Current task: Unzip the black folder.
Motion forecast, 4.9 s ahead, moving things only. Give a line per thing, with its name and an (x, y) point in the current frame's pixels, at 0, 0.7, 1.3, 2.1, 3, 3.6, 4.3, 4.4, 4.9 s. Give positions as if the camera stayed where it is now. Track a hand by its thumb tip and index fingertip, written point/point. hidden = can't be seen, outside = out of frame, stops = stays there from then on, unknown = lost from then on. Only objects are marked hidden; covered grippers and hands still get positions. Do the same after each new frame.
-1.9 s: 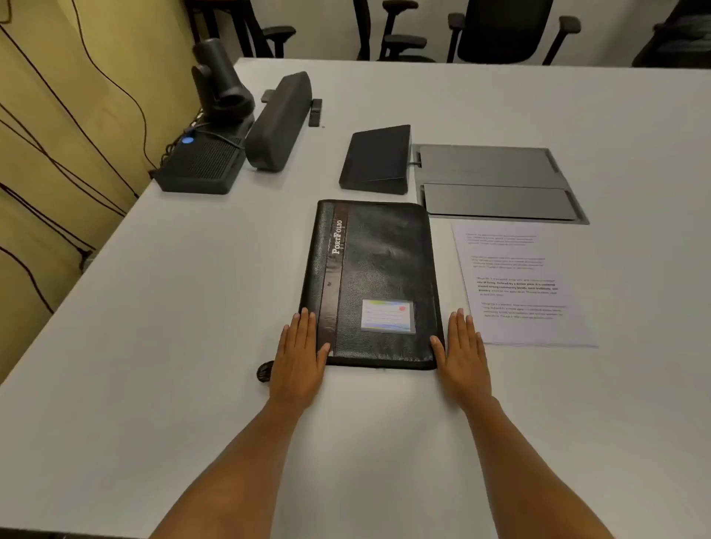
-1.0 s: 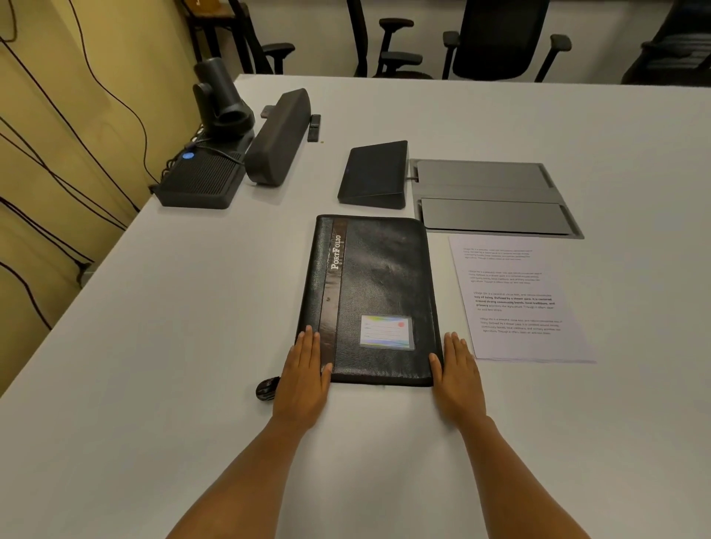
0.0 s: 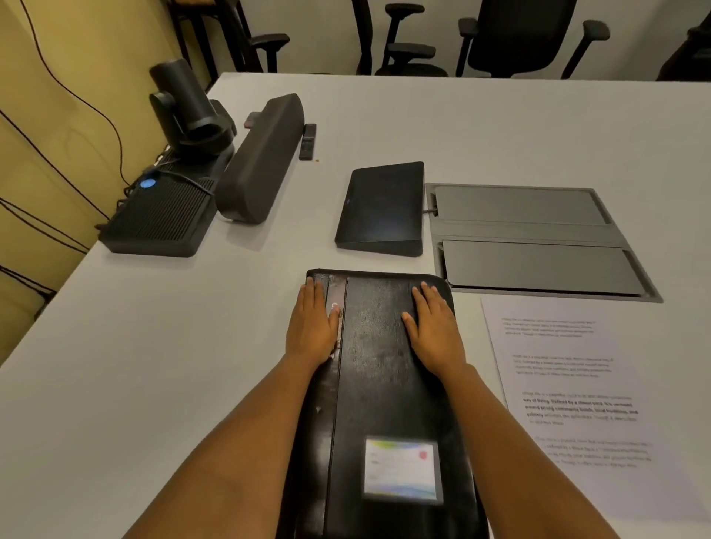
black zippered portfolio folder: (381, 400) (375, 381) (370, 382) (373, 383) (381, 382) (378, 380) stops
left hand: (336, 302)/(315, 276) (313, 264)/(314, 266) (307, 259)/(311, 267) (317, 271)/(313, 273) (370, 273)/(362, 271) (399, 273)/(393, 273) (425, 276)/(417, 273) (433, 278)/(419, 273) (433, 280)/(419, 270)
right hand: (405, 311)/(417, 284) (383, 267)/(384, 271) (328, 268)/(313, 267) (356, 272)/(354, 272) (406, 270)/(399, 272) (443, 280)/(437, 278) (446, 286)/(441, 285) (443, 283)/(439, 282) (451, 298)/(446, 297)

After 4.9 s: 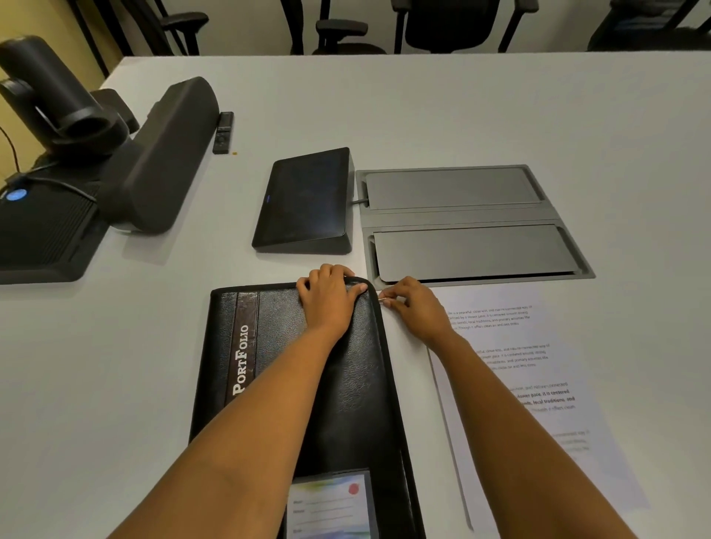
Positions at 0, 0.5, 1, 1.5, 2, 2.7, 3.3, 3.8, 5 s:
black zippered portfolio folder: (302, 402) (300, 401) (300, 399) (300, 402) (300, 420) (294, 437) (292, 443) (295, 445) (297, 469)
left hand: (362, 279)/(348, 270) (394, 336)/(352, 291) (390, 327)/(351, 290) (391, 327)/(351, 290) (392, 340)/(356, 299) (409, 444)/(382, 388) (402, 440)/(383, 388) (405, 448)/(382, 393) outside/(370, 485)
right hand: (383, 298)/(379, 296) (389, 297)/(385, 298) (398, 300)/(392, 301) (400, 314)/(392, 315) (412, 368)/(403, 366) (414, 384)/(405, 378) (412, 395)/(402, 385) (420, 429)/(408, 422) (431, 508)/(417, 492)

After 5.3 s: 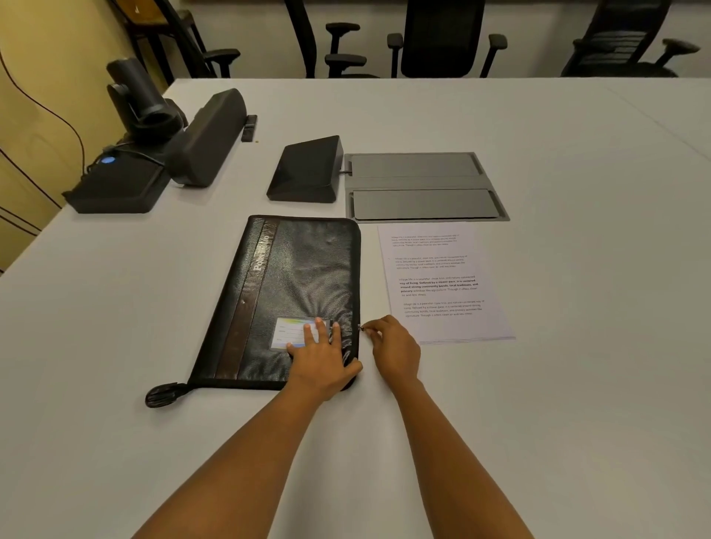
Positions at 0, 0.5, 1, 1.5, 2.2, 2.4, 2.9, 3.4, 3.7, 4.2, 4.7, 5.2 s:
left hand: (355, 357)/(334, 320) (357, 357)/(332, 320) (353, 366)/(341, 374) (355, 378)/(363, 402) (348, 382)/(355, 397) (335, 387)/(339, 401) (330, 383)/(327, 394) (294, 384)/(290, 396) (290, 383)/(288, 394) (220, 393)/(215, 410) (194, 391)/(191, 407) (196, 387)/(182, 372)
right hand: (371, 325)/(364, 323) (370, 363)/(363, 360) (361, 378)/(356, 371) (363, 385)/(354, 376) (346, 353)/(358, 360) (350, 350)/(363, 357) (340, 362)/(363, 356) (341, 364)/(354, 369) (310, 375)/(317, 379) (318, 372)/(325, 378) (305, 377)/(317, 379) (327, 376)/(341, 382)

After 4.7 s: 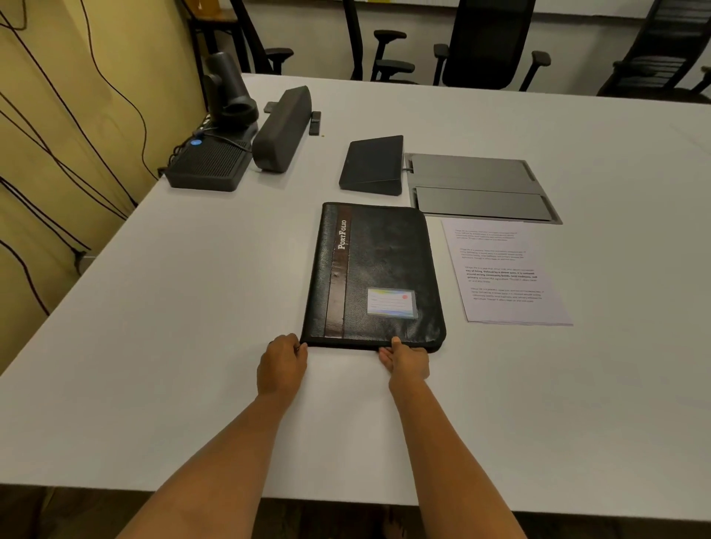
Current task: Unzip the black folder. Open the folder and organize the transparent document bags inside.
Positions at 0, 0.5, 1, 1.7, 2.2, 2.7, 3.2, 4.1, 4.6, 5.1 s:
black zippered portfolio folder: (374, 275) (373, 275) (375, 275) (373, 274) (374, 273) (373, 270) (371, 264) (328, 263) (312, 268) (307, 269)
left hand: (300, 342)/(296, 356) (301, 339)/(288, 325) (338, 339)/(327, 301) (413, 348)/(410, 304) (447, 338)/(445, 320) (456, 290)/(446, 290) (434, 287)/(433, 262) (241, 228)/(231, 174) (206, 265)/(190, 220) (210, 274)/(186, 253)
right hand: (391, 340)/(397, 344) (410, 341)/(418, 349) (439, 323)/(445, 319) (437, 289)/(439, 291) (453, 281)/(440, 288) (443, 287)/(436, 289) (412, 314)/(419, 294) (417, 330)/(406, 297) (420, 327)/(405, 294) (411, 294)/(409, 291)

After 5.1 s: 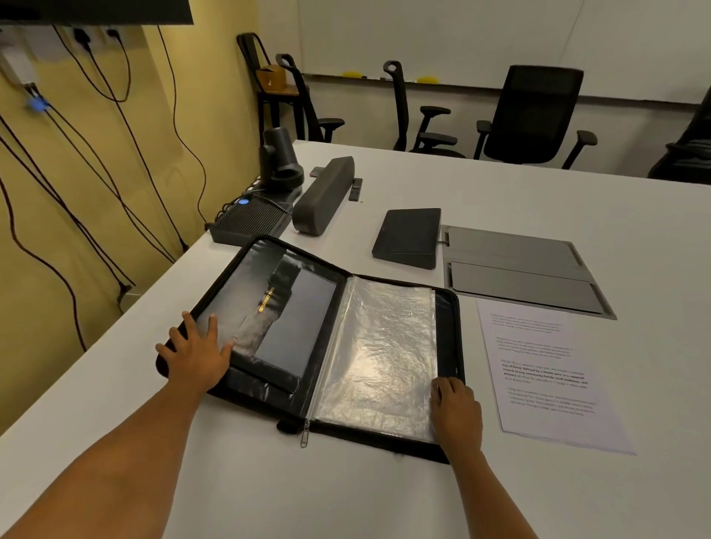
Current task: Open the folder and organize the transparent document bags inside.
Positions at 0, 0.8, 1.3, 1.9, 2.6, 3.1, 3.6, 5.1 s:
black zippered portfolio folder: (328, 347) (329, 348) (327, 349) (319, 335) (332, 310) (379, 318) stops
left hand: (230, 342)/(211, 317) (251, 363)/(233, 345) (263, 404)/(221, 414) (218, 334)/(203, 348) (233, 263)/(224, 268) (310, 244)/(290, 237) (333, 274)/(314, 256) (359, 388)/(353, 373)
right hand: (437, 389)/(436, 383) (434, 374)/(436, 359) (436, 359)/(437, 337) (419, 319)/(427, 301) (419, 289)/(424, 305) (469, 326)/(473, 349) (467, 333)/(476, 347) (466, 399)/(464, 379)

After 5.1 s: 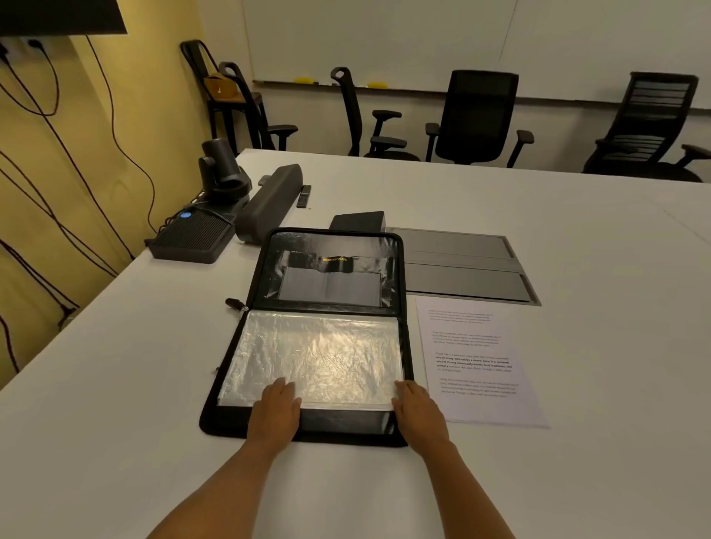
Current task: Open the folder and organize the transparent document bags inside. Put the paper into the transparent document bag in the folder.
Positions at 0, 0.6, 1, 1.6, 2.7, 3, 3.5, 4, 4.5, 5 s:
printed white paper sheets: (474, 357) (474, 357) (474, 357) (474, 359) (472, 363) (476, 361) (480, 346) (446, 330) (435, 327) (422, 323)
left hand: (296, 394)/(292, 380) (344, 339)/(343, 330) (398, 324)/(396, 318) (431, 348)/(419, 343) (430, 351)/(425, 343) (441, 342)/(437, 331) (444, 323)/(436, 311) (420, 289)/(424, 273) (379, 278)/(373, 278) (378, 289)/(376, 289)
right hand: (397, 393)/(397, 375) (432, 359)/(436, 344) (483, 350)/(487, 338) (521, 357)/(526, 351) (514, 363)/(520, 354) (517, 355)/(512, 352) (517, 337)/(513, 327) (529, 308)/(517, 298) (499, 319)/(487, 314) (478, 327)/(471, 320)

